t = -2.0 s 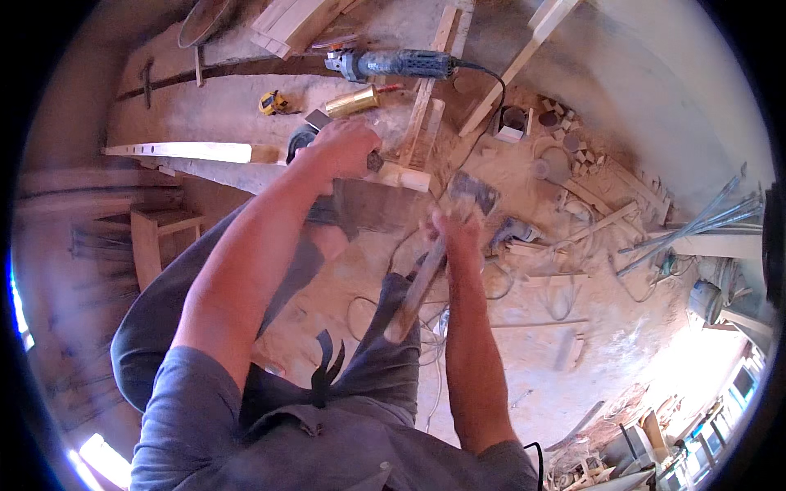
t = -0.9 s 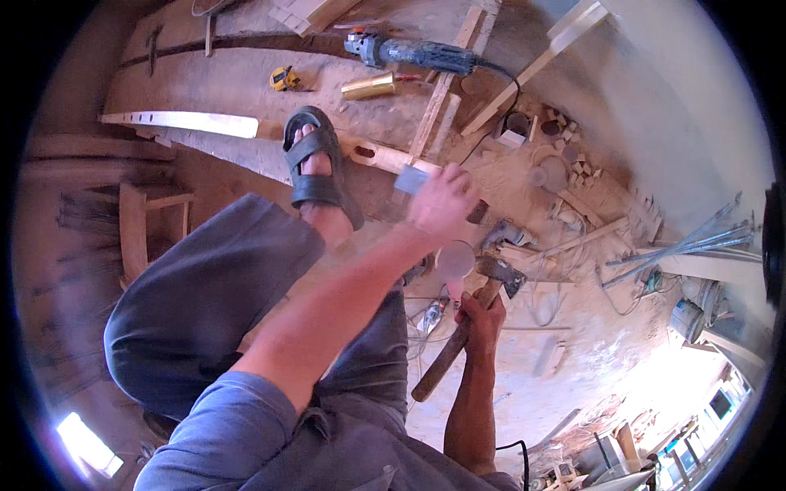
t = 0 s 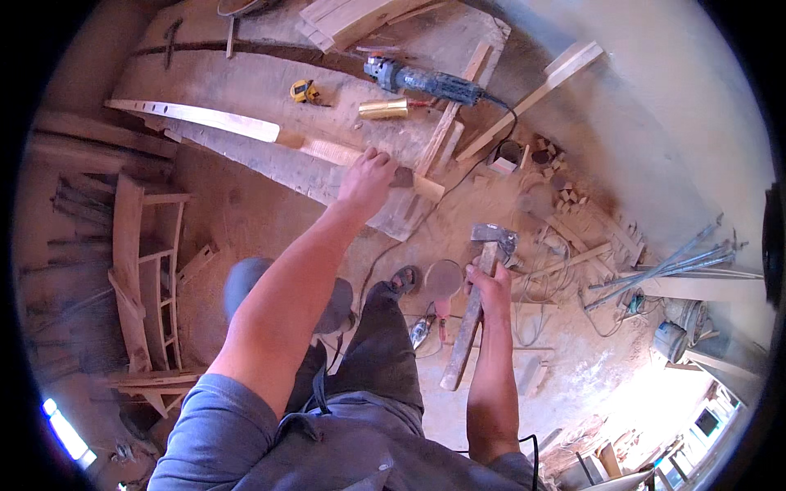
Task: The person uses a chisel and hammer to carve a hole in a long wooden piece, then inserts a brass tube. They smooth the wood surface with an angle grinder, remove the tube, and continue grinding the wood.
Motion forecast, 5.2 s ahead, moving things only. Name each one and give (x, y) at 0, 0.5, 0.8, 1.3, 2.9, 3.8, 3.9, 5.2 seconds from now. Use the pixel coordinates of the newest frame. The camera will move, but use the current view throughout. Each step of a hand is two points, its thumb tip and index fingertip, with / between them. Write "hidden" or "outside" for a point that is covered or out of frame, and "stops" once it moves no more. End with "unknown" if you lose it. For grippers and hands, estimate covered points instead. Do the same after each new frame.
wooden-handled hammer: (479, 295) (461, 172) (378, 141) (368, 125) stops
flat wide chisel blade: (378, 176) (378, 184) (380, 192) (378, 189) (440, 205) (439, 211) (439, 211) (431, 228)
left hand: (384, 182)/(389, 175) (391, 191)/(399, 177) (397, 202)/(408, 186) (388, 206)/(401, 191) (357, 144)/(349, 152) (351, 146)/(345, 153) (351, 146)/(345, 153) (358, 143)/(350, 151)
right hand: (469, 267)/(475, 262) (443, 177)/(453, 164) (358, 143)/(359, 134) (403, 189)/(413, 182) (463, 227)/(443, 198) (459, 235)/(443, 205) (459, 235)/(442, 205) (425, 258)/(437, 223)

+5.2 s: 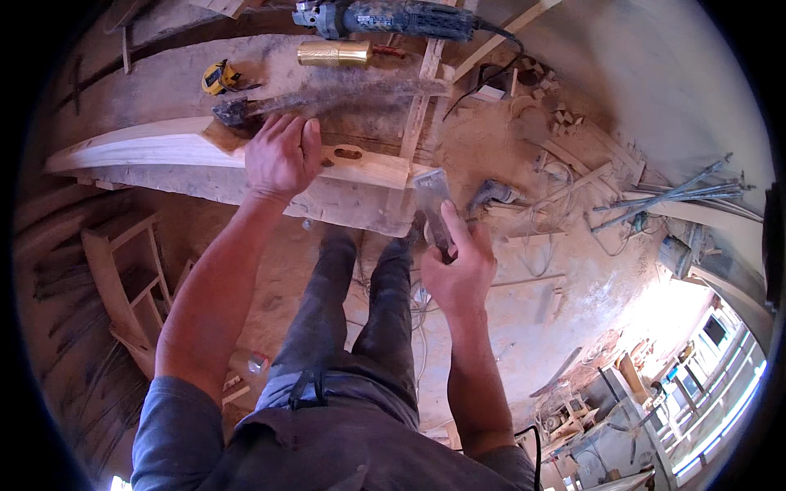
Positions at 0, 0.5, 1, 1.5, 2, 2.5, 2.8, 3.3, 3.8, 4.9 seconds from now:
long curved wooden piece: (231, 146) (231, 156) (227, 154) (228, 154) (230, 149) (233, 155) (233, 169) (225, 166) (239, 160) (234, 157)
flat wide chisel blade: (438, 212) (447, 220) (411, 221) (449, 200) (476, 176) (478, 172) (470, 185) (468, 184) (445, 204) (463, 221)
left hand: (314, 123)/(306, 135) (312, 134)/(305, 144) (312, 134)/(305, 143) (314, 133)/(307, 144) (318, 127)/(308, 138) (317, 163)/(314, 152) (314, 191)/(320, 169) (305, 195)/(317, 174) (324, 139)/(321, 119) (314, 145)/(313, 142)
right hand: (438, 252)/(446, 206) (447, 255)/(461, 208) (405, 250)/(429, 207) (423, 231)/(461, 198) (437, 185)/(463, 187) (437, 179)/(453, 175) (437, 195)/(451, 198) (436, 192)/(445, 195) (427, 217)/(452, 208) (454, 242)/(458, 199)

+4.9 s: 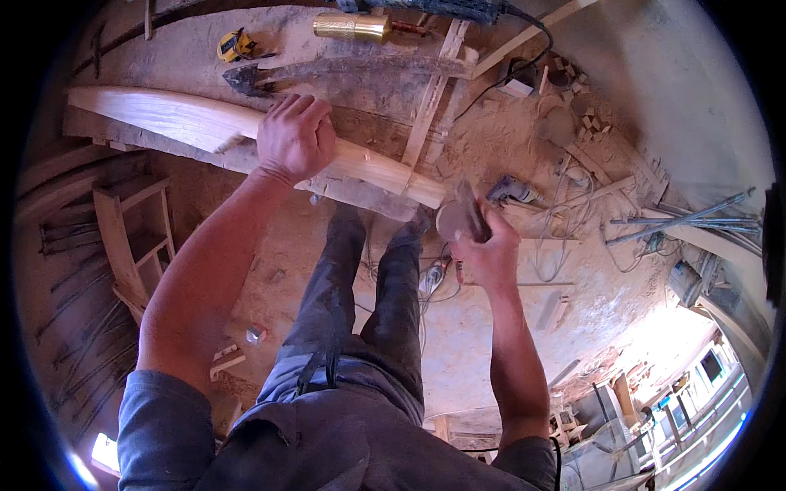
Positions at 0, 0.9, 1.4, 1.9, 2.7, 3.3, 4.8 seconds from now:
flat wide chisel blade: (472, 212) (440, 207) (436, 205) (437, 203) (440, 199) (438, 205) (442, 190)
right hand: (460, 233)/(469, 188) (460, 232)/(438, 189) (460, 229)/(435, 187) (458, 229)/(438, 186) (462, 219)/(444, 180) (460, 230)/(438, 192) (452, 202)/(446, 187)

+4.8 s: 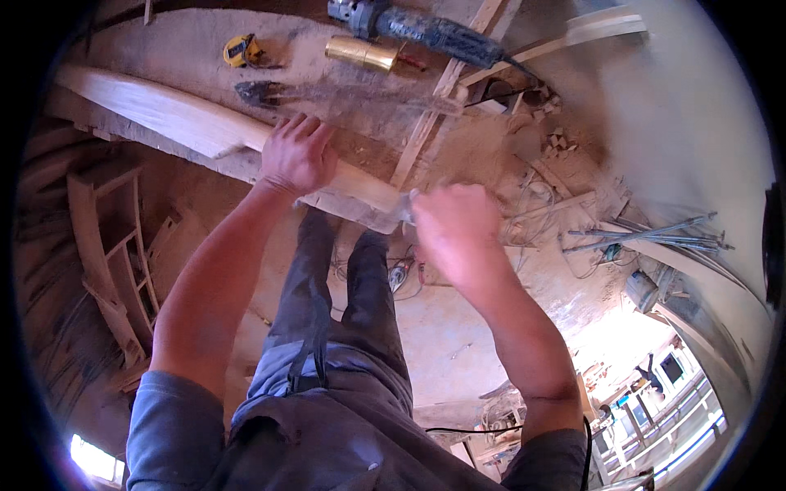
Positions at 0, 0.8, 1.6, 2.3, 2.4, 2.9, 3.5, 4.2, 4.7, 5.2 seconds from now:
flat wide chisel blade: (424, 211) (449, 234) (348, 128) stops
brass tube: (361, 53) (361, 53) (369, 54) (445, 251) (438, 245) (442, 229) (421, 209) (419, 208) (420, 213) (422, 217)
left hand: (325, 145)/(324, 139) (342, 153)/(347, 137) (349, 147)/(365, 123) (351, 142)/(361, 128) (348, 138)/(357, 127) (345, 133)/(348, 128) (351, 132)/(346, 129) (362, 145)/(343, 143) (360, 146)/(341, 148) (358, 148)/(341, 151)
right hand: (432, 222)/(426, 207) (468, 258)/(461, 237) (384, 68)/(392, 43) (441, 262)/(456, 239) (439, 257)/(450, 235) (439, 234)/(445, 219) (416, 209)/(424, 199) (431, 187)/(430, 195) (420, 223)/(426, 202) (418, 230)/(424, 212)

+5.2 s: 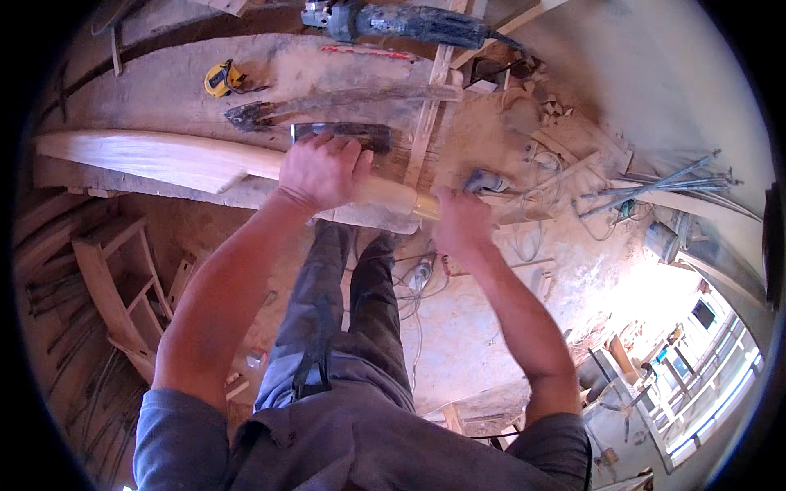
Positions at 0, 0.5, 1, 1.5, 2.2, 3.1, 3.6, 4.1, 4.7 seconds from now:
long curved wooden piece: (252, 162) (253, 160) (252, 163) (295, 155) stops
brass tube: (442, 211) (440, 213) (432, 212) (477, 205) (467, 211) stops
left hand: (365, 153)/(348, 159) (362, 149)/(346, 157) (359, 179)/(351, 170) (393, 195)/(396, 166) (377, 202)/(384, 174) stops
right hand: (439, 225)/(442, 206) (440, 220)/(440, 205) (438, 223)/(434, 210) (483, 209)/(483, 195) (474, 232)/(471, 211) (470, 226)/(468, 202) (470, 220)/(469, 208) (470, 220)/(472, 210) (463, 213)/(463, 202)

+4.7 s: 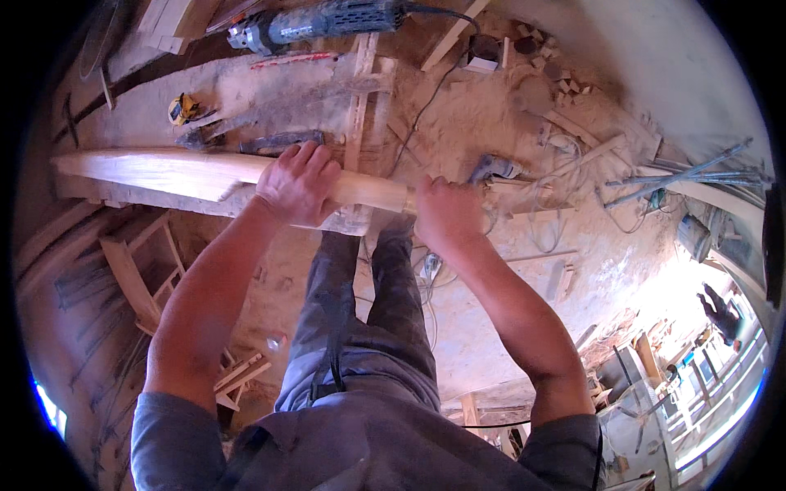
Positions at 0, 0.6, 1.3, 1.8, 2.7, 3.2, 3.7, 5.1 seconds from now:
long curved wooden piece: (246, 171) (233, 161) (228, 164) (216, 190) (209, 220) (215, 194) (243, 157) (250, 136)
brass tube: (432, 204) (422, 194) (437, 199) (449, 237) (448, 298) (448, 257) (462, 182) (445, 142)
left hand: (332, 200)/(327, 175) (328, 194)/(324, 169) (311, 216)/(311, 189) (283, 235)/(284, 228) (281, 314)/(270, 312) (284, 292)/(278, 281) (241, 262)/(216, 238) (290, 365)/(291, 359)
right hand: (428, 210)/(430, 198) (448, 212)/(447, 193) (449, 218)/(450, 211) (457, 283)/(458, 265) (431, 384)/(433, 344) (433, 338)/(431, 313) (455, 198)/(456, 198) (445, 285)/(445, 282)

